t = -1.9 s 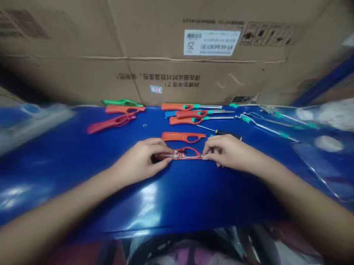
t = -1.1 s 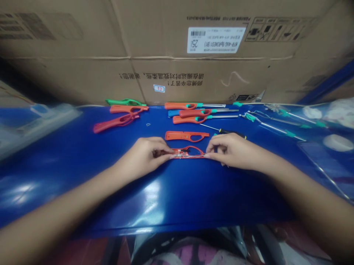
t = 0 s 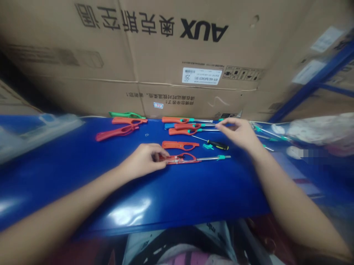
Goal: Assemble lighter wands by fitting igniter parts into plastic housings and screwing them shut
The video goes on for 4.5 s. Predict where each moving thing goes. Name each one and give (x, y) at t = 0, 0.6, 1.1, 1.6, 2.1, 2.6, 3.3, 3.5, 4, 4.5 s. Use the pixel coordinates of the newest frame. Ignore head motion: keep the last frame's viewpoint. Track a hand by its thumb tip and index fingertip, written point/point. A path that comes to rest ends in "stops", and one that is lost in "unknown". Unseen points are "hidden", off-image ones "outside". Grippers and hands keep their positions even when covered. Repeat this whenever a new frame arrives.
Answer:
teal plastic trigger: (208, 146) (208, 146) (196, 146) (198, 147) (199, 148) (192, 152) (188, 159) (187, 160) (185, 161) (185, 161)
left hand: (168, 162)/(170, 159) (172, 164)/(177, 156) (175, 164)/(181, 157) (174, 167)/(183, 160) stops
right hand: (216, 126)/(217, 129) (209, 150)/(208, 147) (195, 151)/(194, 144) (199, 150)/(195, 149) (196, 150)/(196, 149) (198, 154)/(199, 156) (197, 159)/(194, 163) (194, 160)/(193, 163) (192, 162)/(192, 165) (191, 163)/(192, 167)

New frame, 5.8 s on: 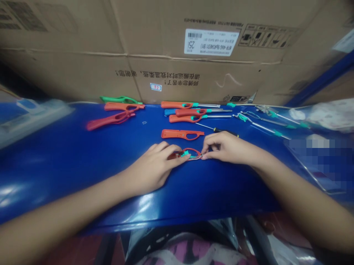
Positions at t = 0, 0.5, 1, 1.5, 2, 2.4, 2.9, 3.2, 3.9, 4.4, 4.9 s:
orange housing cover half: (181, 135) (181, 135) (181, 135) (181, 135) (181, 135) (181, 135) (181, 135) (182, 135) (184, 144) (181, 156) (181, 156)
left hand: (172, 165)/(192, 159) (175, 163)/(192, 159) (177, 163)/(188, 159) (175, 163)/(192, 160) (176, 163)/(191, 160) (175, 163)/(190, 161) (177, 163)/(186, 162) (175, 162)/(183, 155) (169, 149)/(180, 137) (169, 164)/(173, 157) (169, 163)/(172, 157)
right hand: (201, 159)/(205, 158) (202, 156)/(206, 157) (198, 162)/(201, 158) (195, 161)/(198, 157) (197, 158)/(198, 157) (198, 158)/(198, 156) (199, 157)/(198, 155) (200, 144)/(195, 141) (198, 140)/(197, 140) (193, 163)/(188, 152) (192, 162)/(186, 151)

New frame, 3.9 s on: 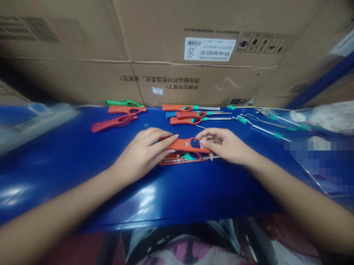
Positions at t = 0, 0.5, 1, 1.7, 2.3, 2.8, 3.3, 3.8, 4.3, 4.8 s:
orange lighter body with metal wand: (183, 159) (181, 160) (181, 160) (181, 154) (182, 150) (182, 162) (183, 164) (184, 157) (182, 152) (188, 153)
orange housing cover half: (184, 146) (181, 157) (181, 157) (181, 152) (182, 151) (182, 162) (183, 163) (183, 157) (179, 152) (185, 152)
black and yellow screwdriver: (204, 128) (204, 128) (204, 128) (204, 128) (204, 128) (204, 128) (204, 128) (204, 128) (219, 133) (214, 127)
left hand: (169, 150)/(180, 138) (170, 164)/(174, 158) (170, 164)/(172, 159) (174, 160)/(175, 156) (176, 156)/(170, 162) (179, 170)/(187, 162) (179, 170)/(187, 164) (180, 164)/(185, 158) (174, 158)/(180, 149) (173, 158)/(177, 149)
right hand: (198, 142)/(196, 141) (193, 164)/(188, 153) (191, 163)/(186, 152) (195, 156)/(193, 152) (198, 151)/(195, 146) (195, 164)/(188, 158) (197, 164)/(190, 163) (194, 160)/(194, 158) (213, 139)/(216, 132) (214, 131)/(213, 130)

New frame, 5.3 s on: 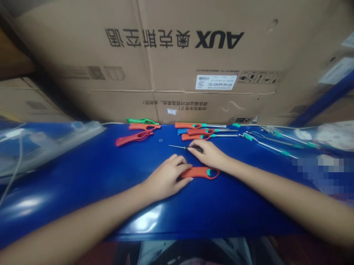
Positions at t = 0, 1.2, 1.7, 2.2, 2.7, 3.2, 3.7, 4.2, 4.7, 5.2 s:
orange lighter body with metal wand: (202, 173) (208, 172) (209, 172) (207, 172) (204, 172) (205, 173) stops
teal plastic trigger: (209, 173) (214, 172) (215, 172) (215, 172) (215, 172) (215, 173) (218, 174) hidden hidden hidden
orange housing cover half: (199, 172) (205, 172) (206, 172) (204, 172) (202, 172) (203, 173) stops
black and yellow screwdriver: (190, 149) (220, 146) (217, 150) (219, 159) (215, 157) (217, 152) (215, 157) (211, 161) stops
left hand: (192, 179)/(195, 169) (195, 176)/(194, 161) (194, 169)/(193, 171) (195, 181)/(196, 184) (196, 180)/(192, 183) (191, 182)/(198, 168) (196, 185)/(201, 170) stops
right hand: (189, 148)/(189, 151) (225, 128)/(223, 139) (220, 132)/(217, 144) (213, 148)/(218, 154) (214, 164)/(221, 136) (215, 156)/(229, 133) (213, 162)/(226, 137) (209, 168)/(221, 144) stops

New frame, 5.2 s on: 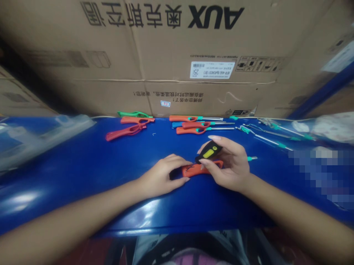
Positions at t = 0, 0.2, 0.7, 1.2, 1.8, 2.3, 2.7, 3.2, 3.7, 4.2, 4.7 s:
orange lighter body with metal wand: (200, 169) (200, 169) (201, 169) (209, 165) stops
orange housing cover half: (197, 169) (197, 169) (199, 169) (207, 164) stops
black and yellow screwdriver: (202, 155) (202, 155) (202, 151) (208, 146) (209, 143) (210, 144) (211, 147) (209, 148) (203, 146) (210, 147) (208, 147)
left hand: (188, 179)/(195, 165) (188, 179)/(195, 165) (191, 179)/(194, 166) (199, 173)/(204, 162) stops
right hand: (202, 164)/(214, 138) (201, 164)/(211, 138) (194, 158)/(192, 134) (213, 139)/(198, 132) (213, 135)/(200, 125) (210, 138)/(205, 127) (205, 154)/(203, 140) (212, 141)/(203, 124) (211, 141)/(196, 124) (206, 147)/(202, 135) (217, 137)/(199, 126)

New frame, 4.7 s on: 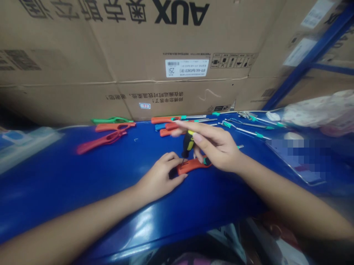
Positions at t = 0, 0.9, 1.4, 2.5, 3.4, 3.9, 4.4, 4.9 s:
orange lighter body with metal wand: (195, 165) (194, 164) (194, 164) (194, 165) (173, 160) (170, 153) (175, 164) (174, 159)
teal plastic trigger: (205, 161) (205, 162) (205, 162) hidden (173, 158) (170, 154) (174, 161) (174, 157)
orange housing cover half: (193, 165) (192, 164) (192, 164) (193, 165) (168, 159) (166, 155) (171, 166) (171, 161)
black and yellow screwdriver: (187, 149) (188, 150) (187, 149) (186, 150) (197, 137) stops
left hand: (186, 174)/(189, 164) (186, 175)/(189, 164) (186, 174)/(190, 163) (186, 174)/(188, 166) (164, 163)/(160, 159) (168, 162)/(161, 159) (174, 164)/(171, 173) (174, 160)/(169, 170)
right hand: (194, 138)/(175, 129) (188, 148)/(178, 134) (189, 141)/(176, 132) (187, 146)/(178, 145) (207, 135)/(204, 132) (208, 141)/(202, 141) (196, 161)/(187, 159) (194, 158)/(187, 155)

